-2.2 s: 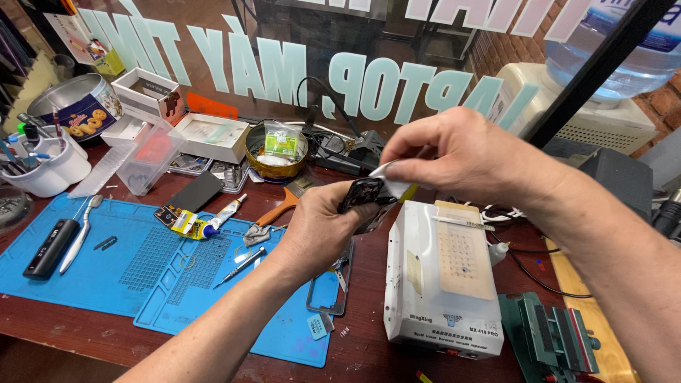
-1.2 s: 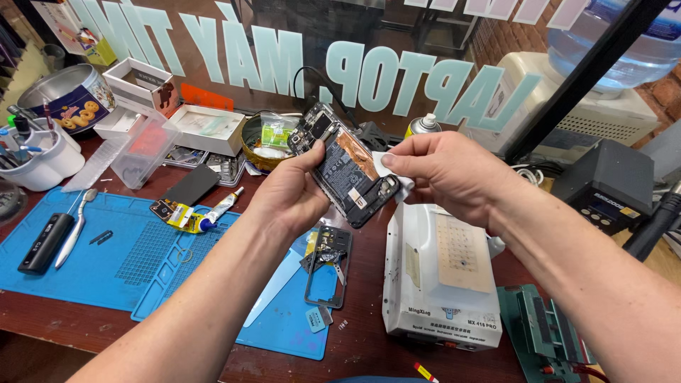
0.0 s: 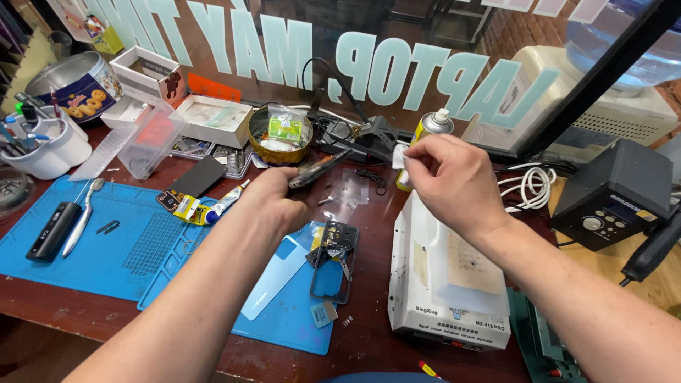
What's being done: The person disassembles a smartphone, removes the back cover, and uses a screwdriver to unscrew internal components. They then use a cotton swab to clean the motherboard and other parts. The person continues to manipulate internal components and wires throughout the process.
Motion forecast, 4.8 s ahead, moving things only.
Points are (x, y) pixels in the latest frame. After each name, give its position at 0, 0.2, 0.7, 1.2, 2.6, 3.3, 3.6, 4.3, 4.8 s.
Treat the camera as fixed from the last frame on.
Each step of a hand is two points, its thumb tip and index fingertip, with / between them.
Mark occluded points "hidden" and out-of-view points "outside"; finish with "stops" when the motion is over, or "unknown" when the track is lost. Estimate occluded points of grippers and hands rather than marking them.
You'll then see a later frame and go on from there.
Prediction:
opened smartphone body: (318, 170) (289, 176) (257, 230) (269, 230) (46, 169) (43, 162) (76, 159) (236, 154) (359, 165)
white cleaning wipe: (400, 156) (396, 208) (369, 226) stops
white toothbrush: (83, 217) (83, 217) (83, 217) (83, 217) (83, 217) (90, 215) (106, 165) (294, 154) (458, 110)
left hand: (298, 167)/(314, 166) (268, 158)/(279, 164) (243, 212)/(257, 210) (252, 206)/(267, 209) (6, 144)/(47, 149) (8, 134)/(53, 142) (48, 129)/(86, 142) (216, 114)/(257, 138) (331, 131)/(374, 149)
right hand: (407, 162)/(407, 157) (401, 199)/(401, 195) (316, 228)/(315, 225) (312, 210)/(317, 214) (144, 209)/(138, 205) (114, 198)/(119, 189) (135, 171)/(151, 158) (311, 149)/(304, 162) (460, 124)/(460, 115)

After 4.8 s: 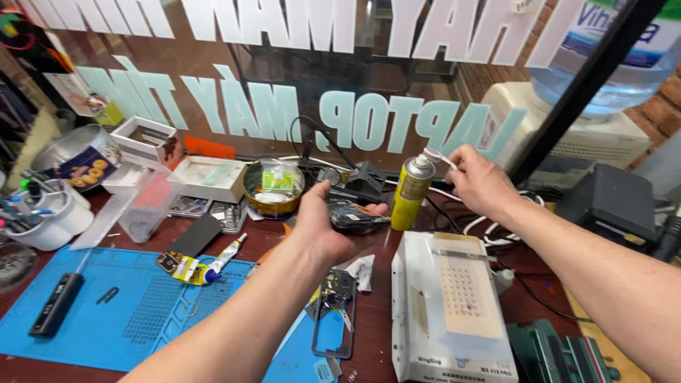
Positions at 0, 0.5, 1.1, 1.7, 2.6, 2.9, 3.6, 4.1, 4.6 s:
opened smartphone body: (354, 215) (376, 201) (364, 210) (348, 224) (329, 222) (327, 225) (336, 222) (364, 214) (374, 206)
white toothbrush: (447, 162) (455, 164) (421, 160) (387, 200) (359, 205) (373, 201) (452, 185) (455, 161) (452, 163)
left hand: (327, 184)/(369, 199) (348, 189)/(384, 187) (337, 198)/(364, 196) (322, 209)/(349, 202) (303, 208)/(335, 199) (300, 210)/(333, 196) (309, 212)/(338, 207) (331, 203)/(366, 201) (347, 194)/(385, 191)
right hand: (452, 171)/(452, 162) (467, 173)/(448, 159) (436, 190)/(422, 150) (388, 219)/(368, 179) (377, 229)/(358, 184) (385, 224)/(367, 182) (455, 205)/(449, 173) (462, 170)/(457, 148) (457, 175)/(449, 157)

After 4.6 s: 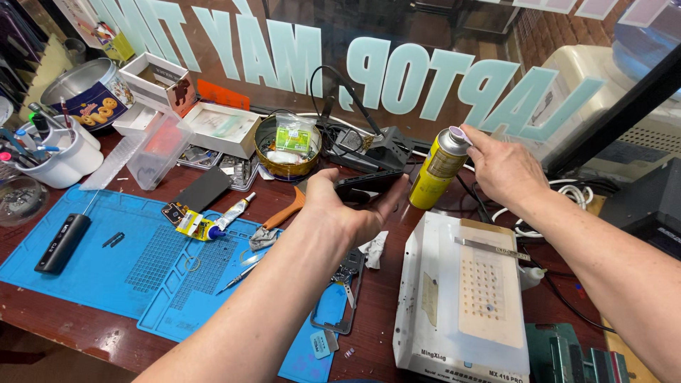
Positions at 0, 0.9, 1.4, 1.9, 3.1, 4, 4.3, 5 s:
opened smartphone body: (368, 186) (332, 187) (332, 189) (322, 190) (314, 197) (269, 169) (312, 205) (374, 176)
white toothbrush: (464, 139) (328, 188) (333, 163) (368, 157) (365, 172) (418, 158) (470, 121) (463, 140)
left hand: (337, 170)/(382, 169) (305, 163)/(338, 154) (300, 177)/(338, 163) (289, 176)/(319, 162) (276, 182)/(313, 164) (259, 134)/(296, 146) (327, 211)/(334, 194) (377, 205)/(385, 189)
right hand: (469, 153)/(462, 131) (357, 208)/(323, 153) (376, 205)/(352, 159) (383, 194)/(364, 144) (378, 205)/(359, 157) (419, 181)/(417, 135) (469, 151)/(472, 112) (470, 153)/(463, 131)

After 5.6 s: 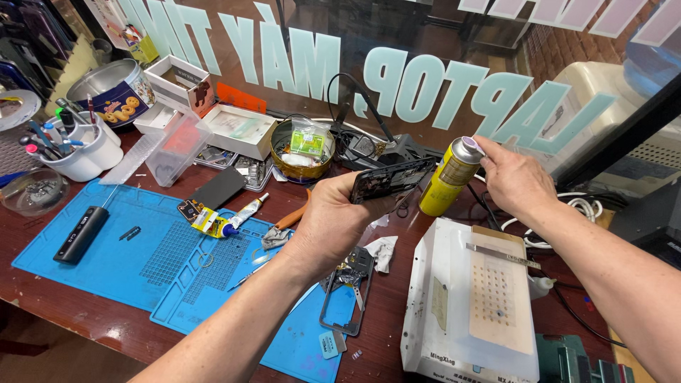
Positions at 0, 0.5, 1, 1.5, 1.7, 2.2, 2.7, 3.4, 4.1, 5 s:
opened smartphone body: (393, 179) (363, 188) (372, 180) (357, 190) (358, 187) (335, 201) (267, 229) (285, 212) (325, 248) (192, 277)
white toothbrush: (476, 148) (368, 169) (423, 152) (364, 174) (415, 148) (381, 178) (370, 232) hidden hidden (329, 209)
left hand: (398, 202)/(404, 192) (376, 197)/(386, 182) (376, 195)/(386, 182) (367, 199)/(375, 191) (364, 204)/(371, 194) (341, 220)/(347, 209) (257, 219)/(266, 201) (281, 193)/(290, 182) (330, 209)/(332, 214) (178, 241)/(185, 247)
right hand: (481, 161)/(475, 142) (414, 204)/(383, 158) (437, 176)/(404, 131) (403, 196)/(372, 145) (433, 175)/(410, 128) (413, 204)/(395, 166) (358, 219)/(357, 223) (305, 198)/(302, 177) (519, 238)/(514, 235) (315, 278)/(312, 269)

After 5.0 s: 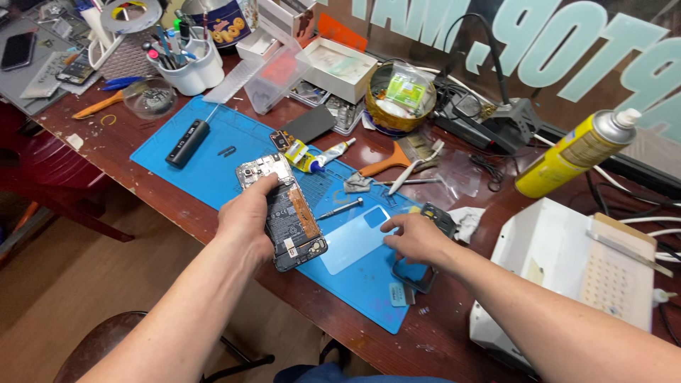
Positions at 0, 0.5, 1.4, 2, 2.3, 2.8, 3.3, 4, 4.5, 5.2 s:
opened smartphone body: (282, 212) (283, 205) (342, 230) (355, 233) (417, 221) (633, 300) outside (677, 329) stops
black phone midframe: (424, 253) (419, 254) (425, 238) stops
curved metal tweezers: (427, 267) (427, 267) (428, 268) (429, 269) (506, 273) outside outside outside outside outside
left hand: (276, 174)/(278, 181) (281, 172)/(288, 178) (350, 199)/(355, 206) (363, 202)/(367, 208) (430, 193)/(433, 197) (669, 262)/(665, 260) outside outside outside outside
right hand: (386, 241)/(383, 231) (434, 215)/(430, 203) (418, 257)/(435, 261) (421, 261)/(426, 265) (500, 270)/(501, 266) outside outside outside outside outside

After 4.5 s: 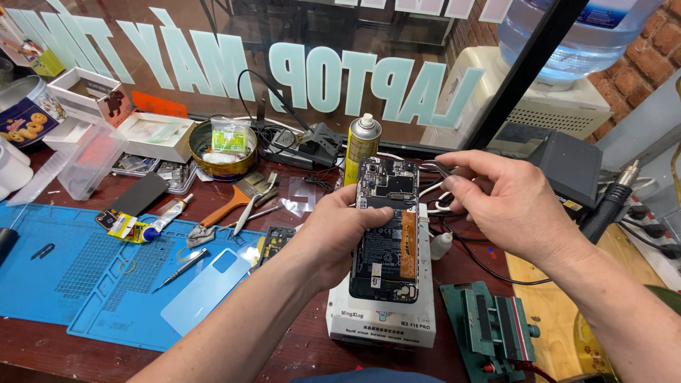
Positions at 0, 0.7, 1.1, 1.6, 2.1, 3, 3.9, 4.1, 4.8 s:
curved metal tweezers: (441, 170) (434, 184) (431, 185) (422, 197) (417, 202) (401, 208) stops
left hand: (390, 211)/(396, 198) (390, 211)/(396, 197) (383, 208)/(391, 198) (377, 203)/(387, 197) (378, 200)/(383, 199) (385, 218)/(391, 202) (390, 219)/(395, 207) stops
right hand: (449, 182)/(440, 163) (439, 187)/(426, 173) (439, 198)/(424, 177) (425, 207)/(419, 191) (421, 213)/(413, 194) (408, 219)/(399, 206) (408, 219)/(404, 207) (409, 219)/(408, 206) (412, 219)/(412, 207)

